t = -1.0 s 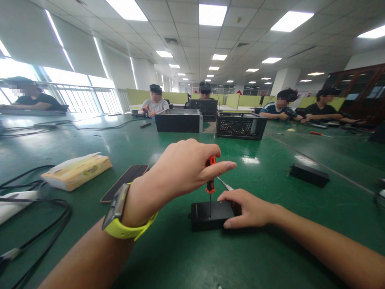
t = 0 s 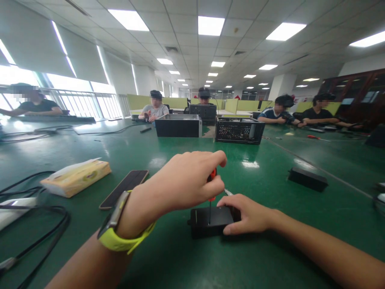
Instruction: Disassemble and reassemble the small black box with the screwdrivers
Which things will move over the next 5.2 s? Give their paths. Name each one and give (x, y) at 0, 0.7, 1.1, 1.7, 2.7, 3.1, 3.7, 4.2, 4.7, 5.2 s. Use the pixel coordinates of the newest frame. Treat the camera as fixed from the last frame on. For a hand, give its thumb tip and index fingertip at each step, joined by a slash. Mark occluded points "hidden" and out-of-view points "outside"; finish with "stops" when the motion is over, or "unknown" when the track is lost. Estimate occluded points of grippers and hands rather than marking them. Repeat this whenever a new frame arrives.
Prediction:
orange and black screwdriver: (212, 195) hidden hidden (158, 202) stops
clear-handled tester screwdriver: (229, 193) (229, 193) (234, 195) (241, 183) (240, 188) (238, 192) (240, 194) (248, 193) (242, 192) (232, 201)
small black box: (212, 222) (214, 221) (213, 221) (213, 220) (213, 217) (213, 216) (213, 214) (215, 212) (214, 214) (212, 215)
left hand: (220, 179)/(223, 171) (214, 226)/(210, 189) (211, 239)/(205, 213) (209, 229)/(203, 217) (209, 224)/(204, 214) (208, 224)/(201, 212) (209, 223)/(201, 212) (212, 218)/(205, 211) (209, 222)/(199, 212) (207, 226)/(198, 214)
right hand: (226, 238)/(219, 216) (240, 217)/(231, 194) (247, 213)/(250, 206) (249, 169)/(251, 174) (244, 173)/(245, 177) (243, 180)/(246, 184) (251, 187)/(255, 193) (257, 184)/(264, 189) (253, 189)/(257, 194) (242, 203)/(244, 206)

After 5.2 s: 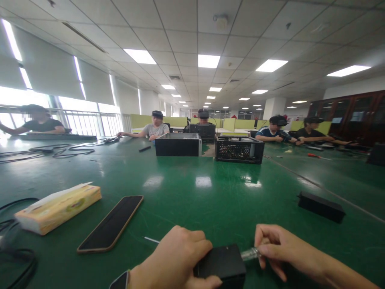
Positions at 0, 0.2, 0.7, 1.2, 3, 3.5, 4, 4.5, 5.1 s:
orange and black screwdriver: (154, 240) (154, 240) (154, 240) (154, 240) (154, 240) (191, 207) (222, 189) (204, 198) (221, 209)
clear-handled tester screwdriver: (248, 254) (251, 255) (247, 226) (238, 230) stops
small black box: (220, 267) (221, 265) (219, 266) (221, 266) (277, 196) stops
small black box: (321, 207) (321, 207) (321, 207) (321, 207) (291, 185) (222, 253) (224, 254) (216, 263) (216, 262)
left hand: (215, 287)/(203, 265) outside/(207, 260) outside/(209, 262) outside/(210, 265) (202, 252)/(200, 249) (193, 218)/(196, 202) (234, 173)/(225, 172) (216, 202)/(206, 193) (222, 211)/(218, 201)
right hand: (258, 250)/(260, 253) (257, 253)/(255, 256) (258, 225)/(258, 229) (237, 255)/(231, 231) (296, 187)/(298, 186) (226, 272)/(221, 235) (231, 268)/(225, 237) (225, 273)/(220, 247) (226, 268)/(220, 246)

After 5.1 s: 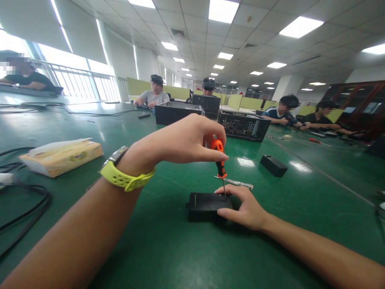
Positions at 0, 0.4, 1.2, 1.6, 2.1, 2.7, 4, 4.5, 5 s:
orange and black screwdriver: (221, 167) (218, 165) (220, 166) (223, 164) (224, 163) (223, 165) (222, 165) (220, 166) (207, 172)
left hand: (226, 159)/(222, 152) (225, 158)/(218, 151) (228, 160)/(222, 151) (219, 153)/(236, 144) (222, 151)/(236, 142) (226, 155)/(237, 147) (221, 152)/(232, 147) (223, 155)/(226, 152) (205, 143)/(197, 150)

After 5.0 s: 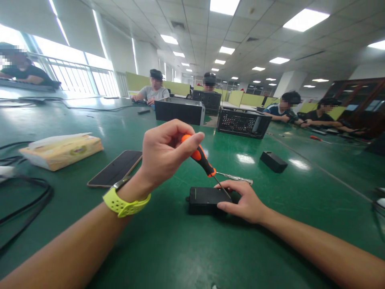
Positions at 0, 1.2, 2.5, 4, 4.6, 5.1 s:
orange and black screwdriver: (206, 165) (189, 169) (186, 170) (183, 171) (182, 168) (181, 166)
left hand: (205, 134)/(197, 141) (180, 133)/(179, 150) (172, 136)/(173, 153) (170, 137)/(170, 154) (166, 133)/(167, 148) (166, 132)/(167, 148)
right hand: (218, 205)/(216, 191) (218, 207)/(216, 192) (217, 206)/(214, 190) (216, 204)/(212, 191) (208, 205)/(206, 193) (209, 206)/(206, 190)

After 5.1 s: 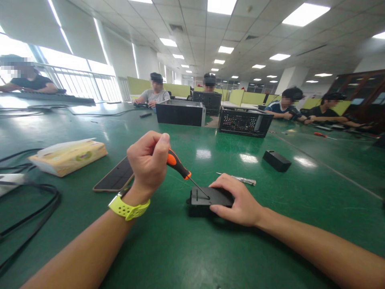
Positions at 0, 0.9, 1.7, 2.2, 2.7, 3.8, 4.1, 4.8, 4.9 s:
orange and black screwdriver: (183, 170) (186, 175) (186, 176) (190, 175) (227, 173) (217, 171) (219, 169) stops
left hand: (167, 137)/(168, 153) (172, 139)/(172, 154) (173, 140)/(173, 154) (182, 143)/(179, 154) (245, 165)/(245, 147) (231, 162)/(237, 154) (237, 161)/(235, 148) (216, 152)/(245, 151) (223, 152)/(244, 149)

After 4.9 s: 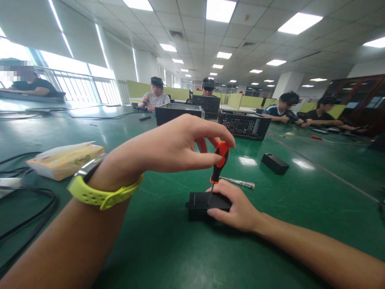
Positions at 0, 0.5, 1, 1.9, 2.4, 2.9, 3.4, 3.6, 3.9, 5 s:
orange and black screwdriver: (216, 173) (212, 173) (210, 175) (208, 179) (206, 174) (204, 173) (204, 174) (202, 173) (205, 176) (208, 173)
left hand: (218, 157)/(238, 154) (220, 157)/(233, 160) (225, 160)/(233, 162) (229, 171)/(243, 169) (230, 157)/(223, 149) (220, 156)/(212, 159) (222, 160)/(229, 157) (217, 152)/(220, 149) (223, 160)/(242, 150) (226, 155)/(223, 144)

